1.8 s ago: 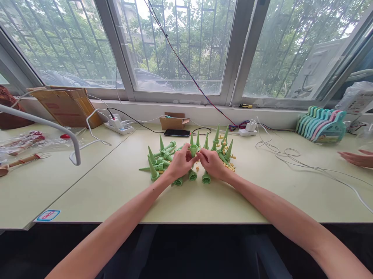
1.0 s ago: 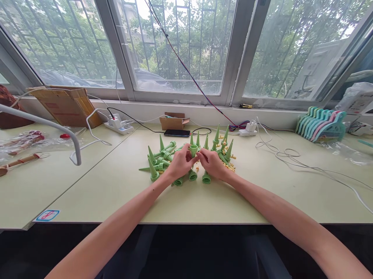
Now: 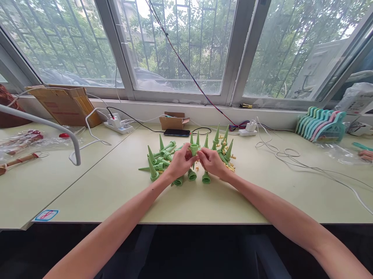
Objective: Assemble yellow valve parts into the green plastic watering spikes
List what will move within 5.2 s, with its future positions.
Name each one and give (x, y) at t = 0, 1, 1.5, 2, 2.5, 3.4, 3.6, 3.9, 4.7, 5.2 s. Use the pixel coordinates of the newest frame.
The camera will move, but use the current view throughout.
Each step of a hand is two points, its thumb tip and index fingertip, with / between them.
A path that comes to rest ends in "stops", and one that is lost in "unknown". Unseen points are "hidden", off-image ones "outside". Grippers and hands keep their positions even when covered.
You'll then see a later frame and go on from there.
left hand: (200, 158)/(194, 152) (200, 158)/(192, 156) (200, 157)/(196, 150) (200, 158)/(196, 152) (200, 158)/(196, 149) (200, 156)/(198, 146) (198, 152)/(198, 146) (197, 151)/(198, 148) (199, 151)/(199, 148) (206, 145)/(200, 144)
right hand: (198, 152)/(203, 161) (197, 153)/(203, 163) (198, 152)/(202, 162) (197, 153)/(202, 163) (196, 152)/(202, 162) (201, 147)/(204, 158) (201, 147)/(204, 158) (200, 149)/(205, 159) (202, 145)/(205, 158) (205, 143)/(206, 153)

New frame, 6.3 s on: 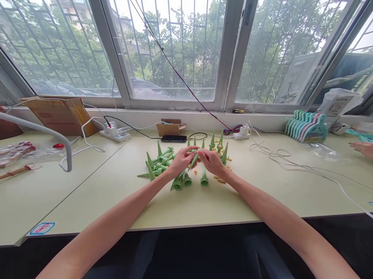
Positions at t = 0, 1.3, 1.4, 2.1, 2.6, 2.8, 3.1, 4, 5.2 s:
green plastic watering spike: (194, 159) (195, 161) (195, 161) (195, 161) (195, 161) (195, 161) (195, 161) (186, 153) (201, 164)
small yellow valve part: hidden hidden hidden hidden hidden hidden hidden (194, 168) (202, 163)
left hand: (200, 151)/(201, 149) (197, 153)/(201, 148) (197, 153)/(200, 147) (197, 153)/(199, 147) (197, 153)/(199, 148) (197, 154)/(199, 148) (197, 153)/(199, 148) (191, 148)/(192, 143) (201, 163)/(198, 163)
right hand: (199, 152)/(201, 161) (196, 154)/(200, 158) (196, 155)/(197, 152) (198, 155)/(194, 157) (198, 156)/(195, 158) (197, 156)/(195, 158) (198, 155)/(195, 157) (194, 170)/(197, 170) (205, 147)/(202, 151)

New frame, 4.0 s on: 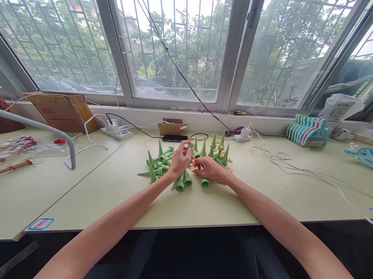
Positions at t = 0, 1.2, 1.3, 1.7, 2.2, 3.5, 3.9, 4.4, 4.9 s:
green plastic watering spike: (187, 153) (201, 165) (201, 165) (199, 169) (198, 168) (198, 168) (197, 167) (194, 163) (194, 160)
small yellow valve part: (194, 168) (203, 163) (203, 163) (202, 161) (200, 159) (199, 156) stops
left hand: (192, 148)/(193, 143) (202, 163)/(198, 163) (200, 163)/(198, 164) (198, 163)/(198, 164) (200, 160)/(200, 159) (198, 161)/(198, 161) (196, 159)/(198, 160) (194, 153)/(197, 153) (192, 151)/(195, 150)
right hand: (194, 171)/(197, 171) (207, 148)/(203, 152) (206, 148)/(202, 152) (204, 151)/(199, 152) (202, 152)/(200, 156) (203, 152)/(201, 153) (203, 152)/(200, 153) (201, 153)/(198, 157) (202, 152)/(200, 157)

